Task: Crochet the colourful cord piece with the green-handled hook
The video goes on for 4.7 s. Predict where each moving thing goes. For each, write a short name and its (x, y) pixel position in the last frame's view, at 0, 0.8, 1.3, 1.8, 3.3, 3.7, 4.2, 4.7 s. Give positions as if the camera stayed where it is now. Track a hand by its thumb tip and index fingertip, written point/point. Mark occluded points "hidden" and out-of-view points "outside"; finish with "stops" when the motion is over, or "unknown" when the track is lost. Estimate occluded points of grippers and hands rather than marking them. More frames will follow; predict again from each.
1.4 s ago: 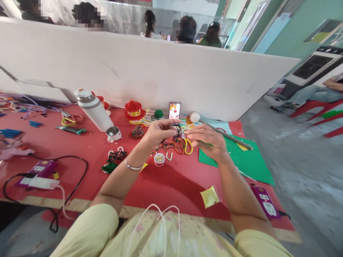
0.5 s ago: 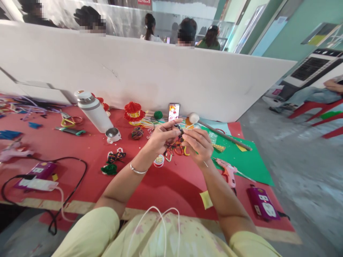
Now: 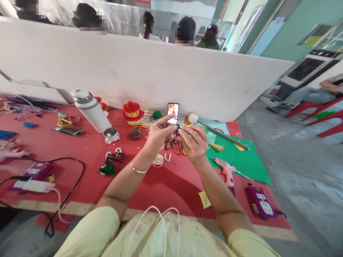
green-handled crochet hook: (190, 150) (189, 149) (197, 146) (201, 138) (198, 147) (194, 147) (190, 151) (206, 137)
left hand: (179, 127)/(177, 115) (178, 126)/(179, 116) (174, 130)/(176, 123) (178, 138)/(183, 129) (174, 133)/(176, 128) (178, 133)/(178, 126) (179, 134)/(180, 127) (177, 140)/(182, 135)
right hand: (180, 136)/(179, 130) (178, 136)/(177, 132) (183, 144)/(181, 138) (193, 139)/(186, 134) (181, 141)/(178, 138) (181, 140)/(180, 135) (179, 141)/(179, 137) (193, 134)/(187, 137)

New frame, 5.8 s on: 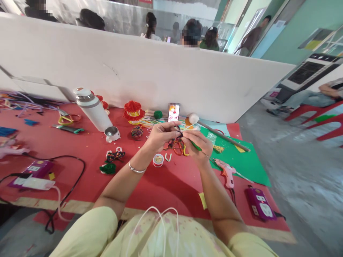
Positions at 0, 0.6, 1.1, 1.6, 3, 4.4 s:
green-handled crochet hook: (195, 146) (193, 145) (199, 147) (201, 150) (201, 148) (206, 149)
left hand: (182, 134)/(182, 123) (180, 129)/(180, 121) (179, 132)/(180, 124) (177, 136)/(181, 129) (184, 138)/(188, 127) (178, 138)/(184, 129)
right hand: (184, 139)/(182, 135) (182, 140)/(183, 134) (186, 145)/(184, 138) (188, 149)/(185, 142) (192, 143)/(189, 138) (193, 150)/(190, 144)

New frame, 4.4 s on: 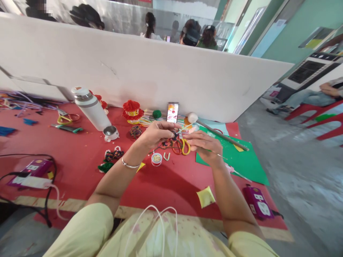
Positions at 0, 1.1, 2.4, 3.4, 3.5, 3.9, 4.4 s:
green-handled crochet hook: (203, 148) (207, 145) (207, 129) (202, 139) (207, 134) (193, 147) (191, 147)
right hand: (190, 149)/(187, 143) (193, 143)/(191, 141) (199, 132)/(193, 133) (188, 140)/(183, 137) (192, 136)/(187, 137) (182, 141)/(180, 136) (180, 143)/(180, 139)

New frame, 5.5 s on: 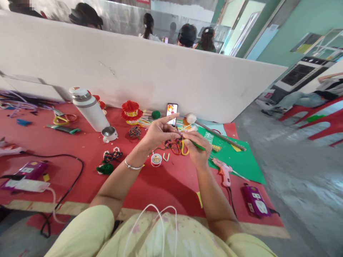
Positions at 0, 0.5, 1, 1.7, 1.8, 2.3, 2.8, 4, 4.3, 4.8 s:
green-handled crochet hook: (196, 145) (194, 144) (198, 146) (202, 154) (202, 155) (194, 147) (200, 142) (203, 136) (204, 133) (193, 151)
left hand: (181, 136)/(180, 114) (180, 132)/(180, 116) (178, 134)/(180, 118) (176, 139)/(183, 127) (175, 139)/(183, 128) (183, 135)/(183, 119) (176, 137)/(180, 127) (180, 138)/(182, 131) (179, 139)/(183, 132) (179, 133)/(181, 127)
right hand: (184, 140)/(183, 136) (181, 140)/(182, 134) (185, 144)/(182, 139) (186, 150)/(182, 148) (185, 152)/(181, 150) (182, 141)/(180, 135) (188, 143)/(186, 137) (192, 134)/(187, 134) (190, 137)/(187, 136) (180, 142)/(177, 138)

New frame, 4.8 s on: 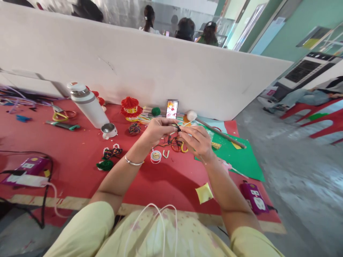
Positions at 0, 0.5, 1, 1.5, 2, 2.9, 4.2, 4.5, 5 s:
green-handled crochet hook: (193, 148) (202, 142) (198, 143) (198, 144) (196, 144) (200, 144) (202, 141) (209, 138) (192, 147)
colourful cord crochet piece: (177, 131) (177, 136) (180, 134) (181, 134) (179, 134) (175, 136) (175, 136) (175, 142) (178, 131)
left hand: (179, 130)/(181, 124) (174, 136)/(179, 134) (184, 133)/(185, 128) (184, 134)/(184, 127) (184, 133)/(183, 124) (177, 136)/(180, 131) (176, 136)/(180, 129) (176, 144)/(180, 140) (183, 134)/(182, 123)
right hand: (180, 139)/(176, 135) (187, 143)/(181, 141) (185, 137)/(182, 134) (185, 137)/(184, 133) (182, 139)/(182, 133) (189, 144)/(184, 141) (190, 143)/(185, 138) (196, 143)/(190, 143) (182, 138)/(184, 131)

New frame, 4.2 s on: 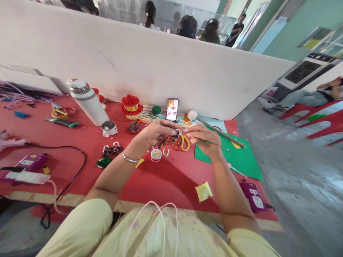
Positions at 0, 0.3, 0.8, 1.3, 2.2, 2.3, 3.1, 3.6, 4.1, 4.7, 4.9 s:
green-handled crochet hook: (204, 140) (211, 137) (192, 146) (207, 129) (200, 142) (202, 139) (199, 144) (197, 145) (204, 145) (207, 139) (191, 148)
left hand: (177, 134)/(181, 128) (177, 143)/(181, 139) (184, 132)/(183, 121) (182, 137)/(184, 131) (176, 136)/(179, 132) (176, 136)/(179, 134) (185, 133)/(184, 132) (183, 133)/(183, 128) (181, 134)/(180, 132) (185, 137)/(186, 132) (186, 131)/(184, 123)
right hand: (191, 142)/(187, 136) (197, 142)/(191, 141) (183, 136)/(185, 130) (197, 132)/(191, 132) (183, 141)/(179, 137) (186, 139)/(182, 136) (188, 138)/(186, 133) (184, 140)/(185, 134) (191, 145)/(188, 139) (198, 139)/(190, 136) (180, 138)/(181, 132)

